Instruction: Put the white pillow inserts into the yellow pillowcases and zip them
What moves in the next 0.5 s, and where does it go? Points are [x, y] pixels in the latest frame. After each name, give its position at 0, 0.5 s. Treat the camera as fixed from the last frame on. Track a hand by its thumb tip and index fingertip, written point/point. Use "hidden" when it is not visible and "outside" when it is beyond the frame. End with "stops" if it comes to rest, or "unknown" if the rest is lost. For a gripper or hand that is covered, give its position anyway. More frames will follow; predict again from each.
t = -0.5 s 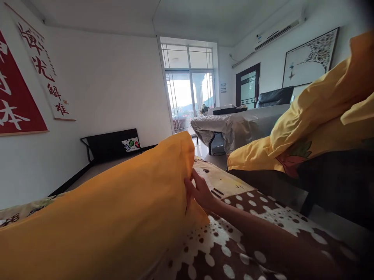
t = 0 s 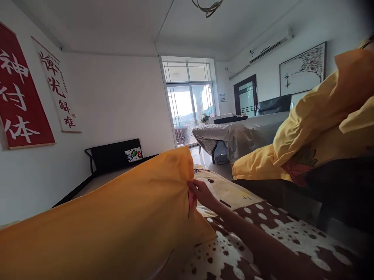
yellow pillowcase with white pillow insert: [117, 222] [145, 217]
right hand: [188, 181]/[192, 191] [182, 164]/[184, 176]

